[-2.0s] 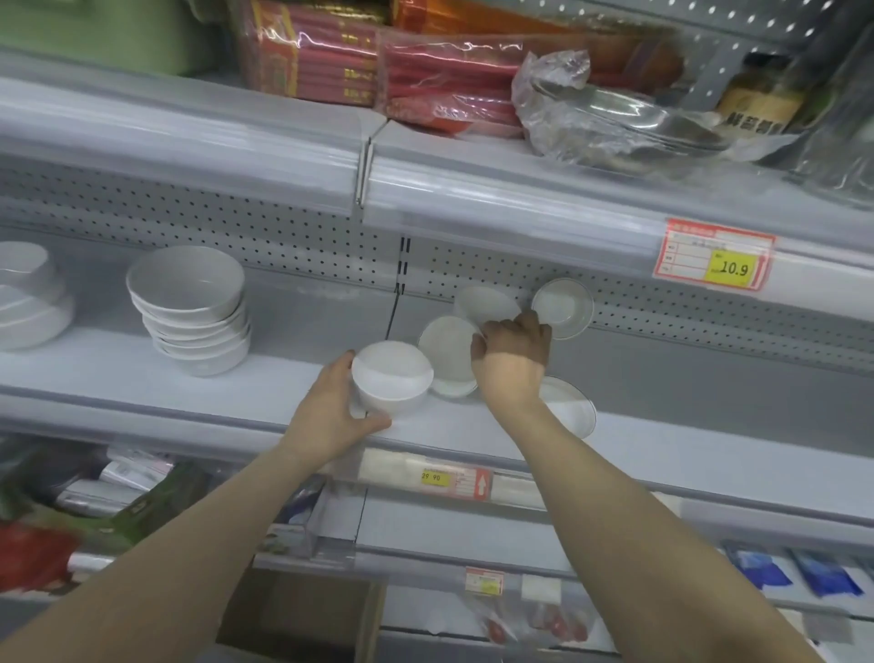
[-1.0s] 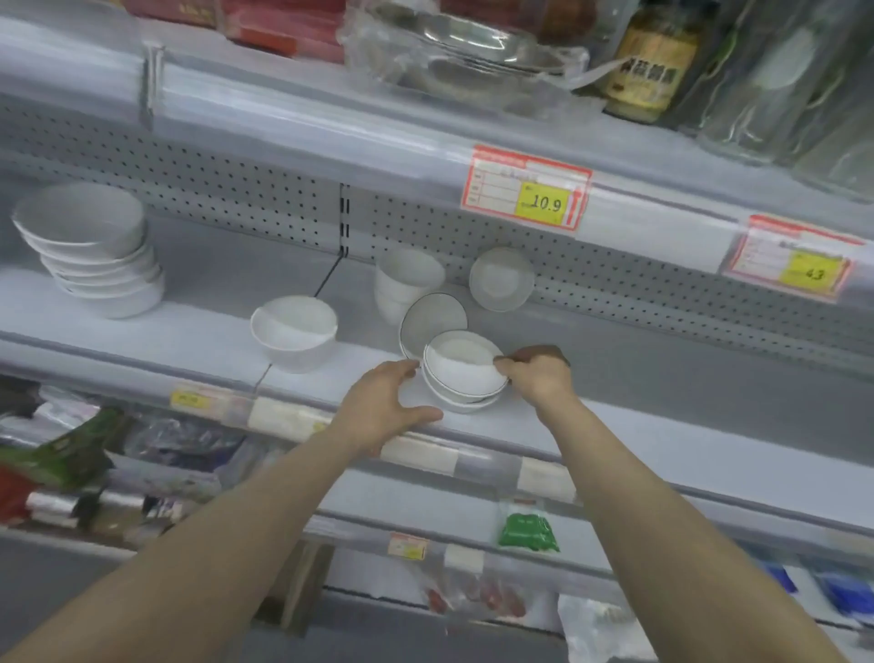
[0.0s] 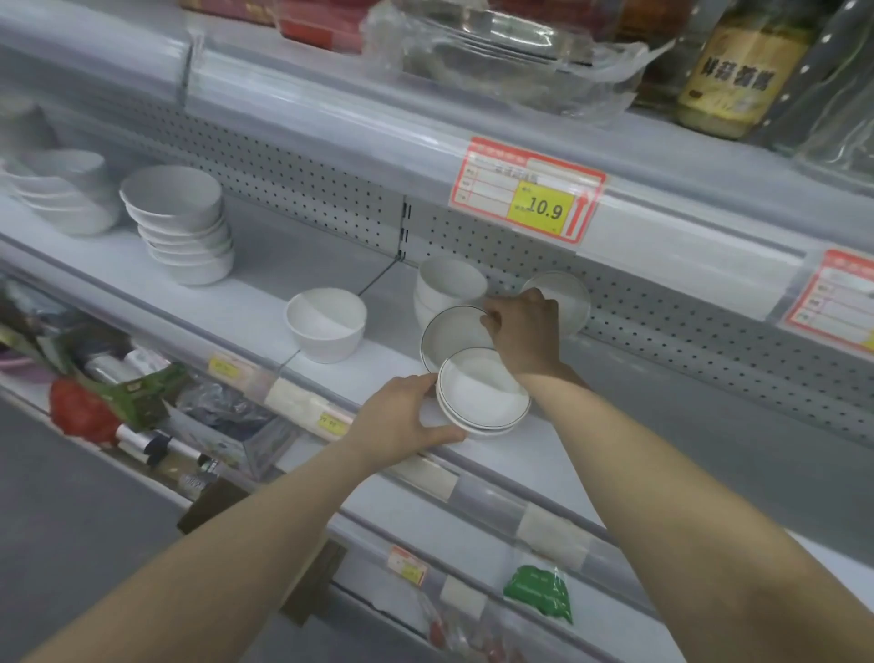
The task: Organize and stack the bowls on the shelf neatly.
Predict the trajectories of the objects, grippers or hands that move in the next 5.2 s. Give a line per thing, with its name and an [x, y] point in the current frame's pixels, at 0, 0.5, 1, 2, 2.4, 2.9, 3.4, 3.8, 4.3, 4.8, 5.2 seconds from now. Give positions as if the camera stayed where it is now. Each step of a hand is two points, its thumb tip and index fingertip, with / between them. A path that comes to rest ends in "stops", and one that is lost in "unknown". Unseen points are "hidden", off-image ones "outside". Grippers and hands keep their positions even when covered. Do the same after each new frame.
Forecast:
small white bowl: [326, 324] [326, 324] [326, 324] [326, 324] [326, 324] [326, 324] [326, 324] [326, 324] [326, 324] [330, 321] [313, 307]
shallow dark-rimmed white dish: [455, 336] [530, 301] [490, 381] [467, 362] [467, 362] [467, 362] [467, 362] [467, 362] [467, 362] hidden hidden
shallow white dish: [563, 299] [563, 299] [563, 299] [563, 299] [550, 304] [569, 347] [527, 322] [479, 347] [469, 348] stops
pair of nested small white bowls: [448, 288] [448, 288] [448, 288] [448, 288] [448, 288] [448, 288] [448, 288] [448, 288] [448, 288] [442, 294] [408, 303]
left hand: [466, 430]/[447, 385] [467, 431]/[446, 386] [478, 440]/[460, 365] [462, 419]/[453, 357] [463, 416]/[455, 361] [459, 414]/[448, 362] [463, 415]/[451, 363] [463, 413]/[454, 359] [417, 390]/[427, 342] [331, 361]/[294, 285] [313, 337]/[291, 271]
right hand: [488, 316]/[491, 325] [577, 305]/[569, 318] [538, 376]/[538, 383] [588, 328]/[600, 321] [583, 320]/[584, 322] [598, 371]/[596, 372] [576, 346]/[560, 352] [528, 366]/[515, 367] [526, 310]/[521, 327] [478, 296]/[478, 305] [446, 298]/[453, 297]

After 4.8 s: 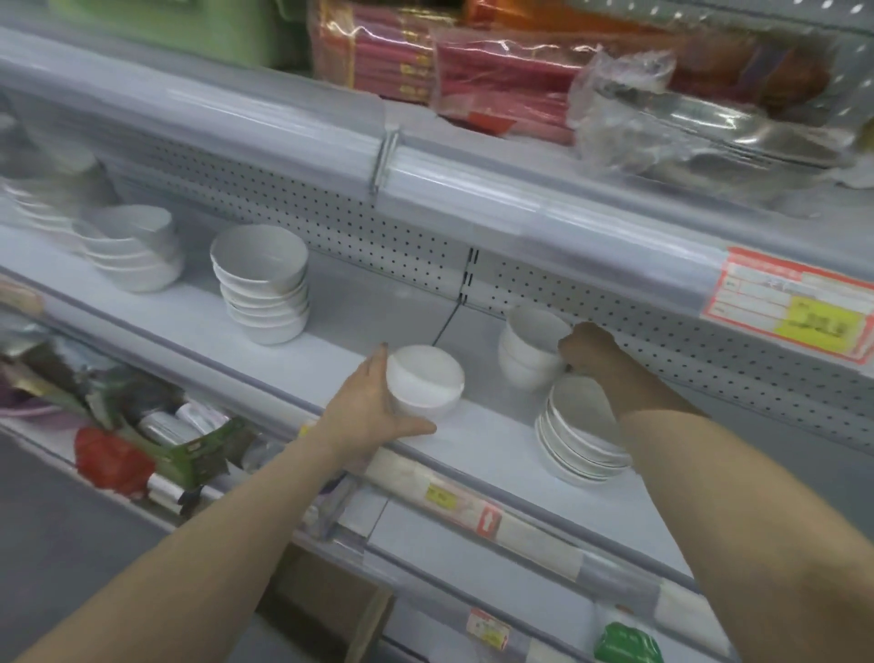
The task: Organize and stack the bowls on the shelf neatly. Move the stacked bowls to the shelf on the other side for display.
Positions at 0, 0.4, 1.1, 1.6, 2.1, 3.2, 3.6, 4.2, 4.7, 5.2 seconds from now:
small white bowl: [423, 381] [401, 366] [362, 356] [373, 321] [480, 322] [448, 343] stops
pair of nested small white bowls: [533, 347] [497, 357] [430, 386] [430, 386] [449, 376] [444, 382] stops
left hand: [433, 427]/[381, 344] [408, 400]/[374, 327] [339, 389]/[338, 336] [335, 387]/[336, 351] [442, 417]/[436, 343] [409, 391]/[409, 333] [270, 343]/[276, 309] outside outside outside
right hand: [568, 348]/[572, 358] [538, 352]/[538, 348] [411, 310]/[413, 300] [408, 303]/[407, 316] [525, 329]/[510, 348] [467, 304]/[471, 276] [349, 282]/[340, 248] outside outside outside

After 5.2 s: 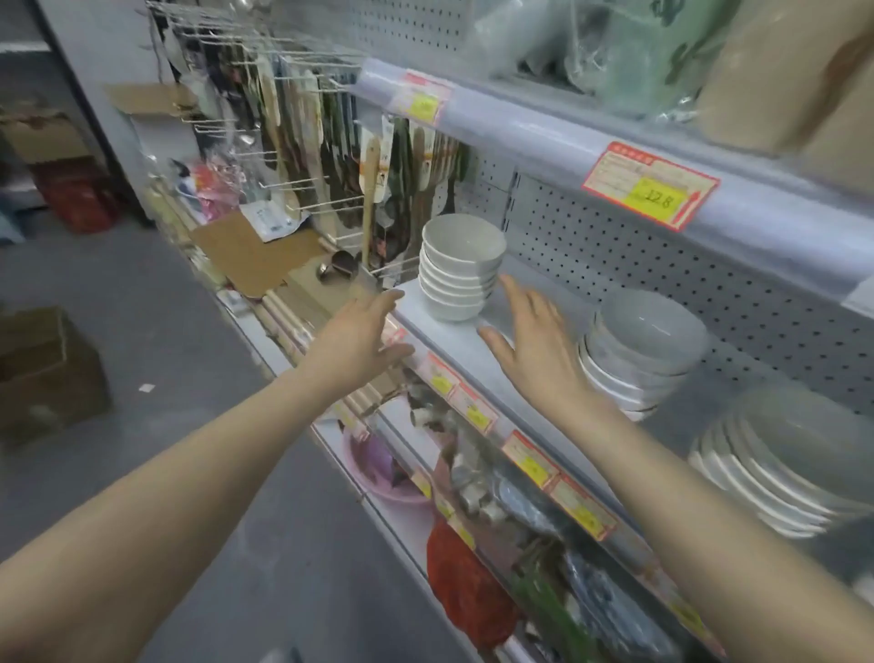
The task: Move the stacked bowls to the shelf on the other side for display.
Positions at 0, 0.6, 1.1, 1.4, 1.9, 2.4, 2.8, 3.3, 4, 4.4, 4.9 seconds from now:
stack of five cream-white bowls: [459, 267] [458, 264] [462, 261] [466, 251] [447, 320] [546, 641] hidden hidden hidden hidden hidden
left hand: [413, 347]/[399, 290] [425, 308]/[433, 261] [437, 309]/[459, 256] [431, 298]/[465, 251] [399, 371]/[459, 317] [420, 638]/[558, 610] unknown
right hand: [484, 326]/[503, 275] [437, 267]/[510, 239] [443, 269]/[493, 236] [442, 258]/[506, 224] [408, 310]/[486, 290] outside unknown

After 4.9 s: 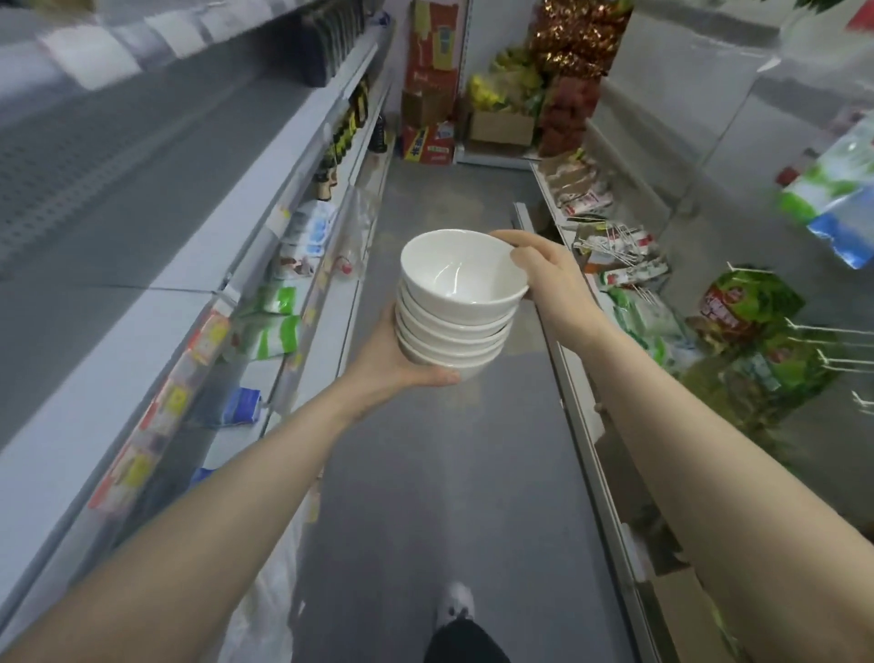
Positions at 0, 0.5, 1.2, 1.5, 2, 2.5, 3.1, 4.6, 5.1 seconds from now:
stack of five cream-white bowls: [459, 303] [486, 166] [453, 99] [446, 90] [425, 69] [365, 59] [304, 68] [307, 60] [307, 60]
left hand: [459, 381]/[426, 307] [495, 209]/[474, 167] [458, 122]/[439, 101] [454, 106]/[434, 90] [438, 88]/[414, 68] [378, 81]/[359, 59] [327, 85]/[305, 89] [326, 78]/[309, 67] [374, 91]/[359, 74]
right hand: [517, 263]/[483, 244] [520, 134]/[499, 126] [478, 76]/[463, 70] [466, 68]/[454, 66] [435, 45]/[425, 45] [371, 41]/[361, 36] [306, 48]/[302, 46] [336, 50]/[324, 46] [375, 61]/[358, 55]

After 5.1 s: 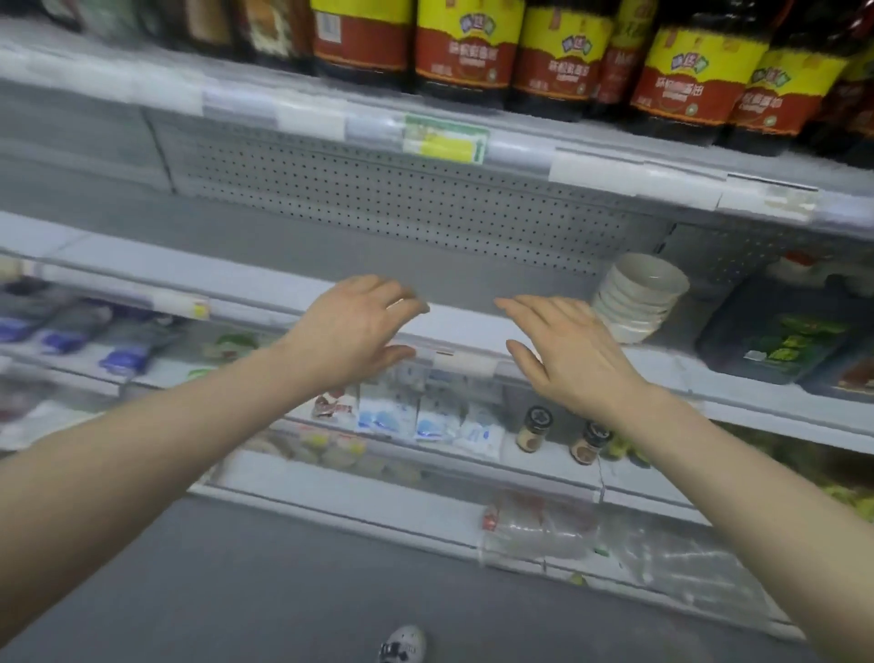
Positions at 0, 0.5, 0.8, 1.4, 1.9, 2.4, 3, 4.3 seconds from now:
left hand: [404, 358]/[411, 311] outside outside outside outside outside outside outside
right hand: [515, 342]/[508, 306] [22, 390]/[27, 336] outside outside outside outside outside outside

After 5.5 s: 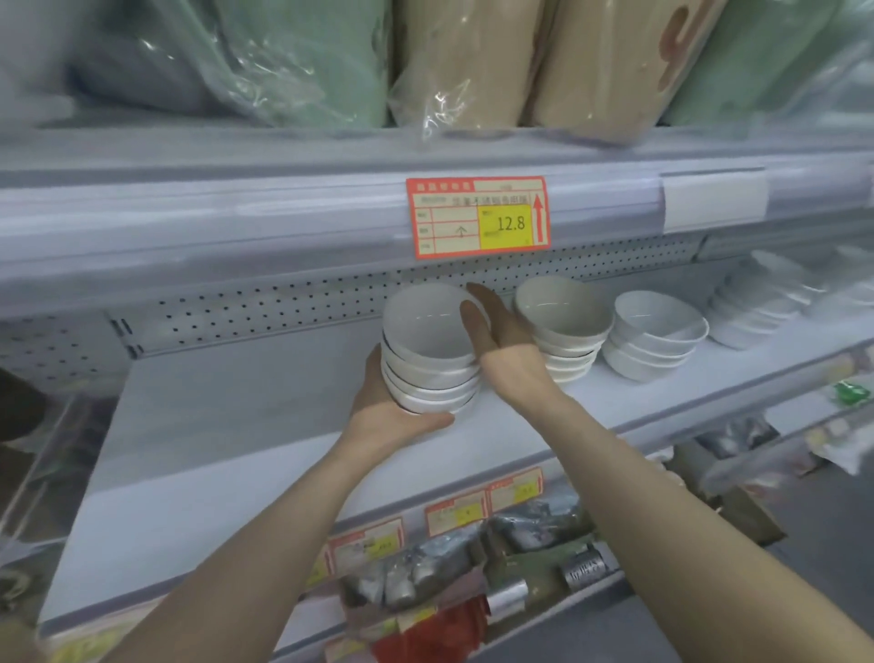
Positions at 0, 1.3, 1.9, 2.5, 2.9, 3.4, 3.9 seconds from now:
stack of bluish-white bowls: [432, 349] outside outside outside outside outside outside
left hand: [446, 417]/[417, 356] outside outside outside outside outside outside
right hand: [468, 303]/[469, 284] outside outside outside outside outside outside

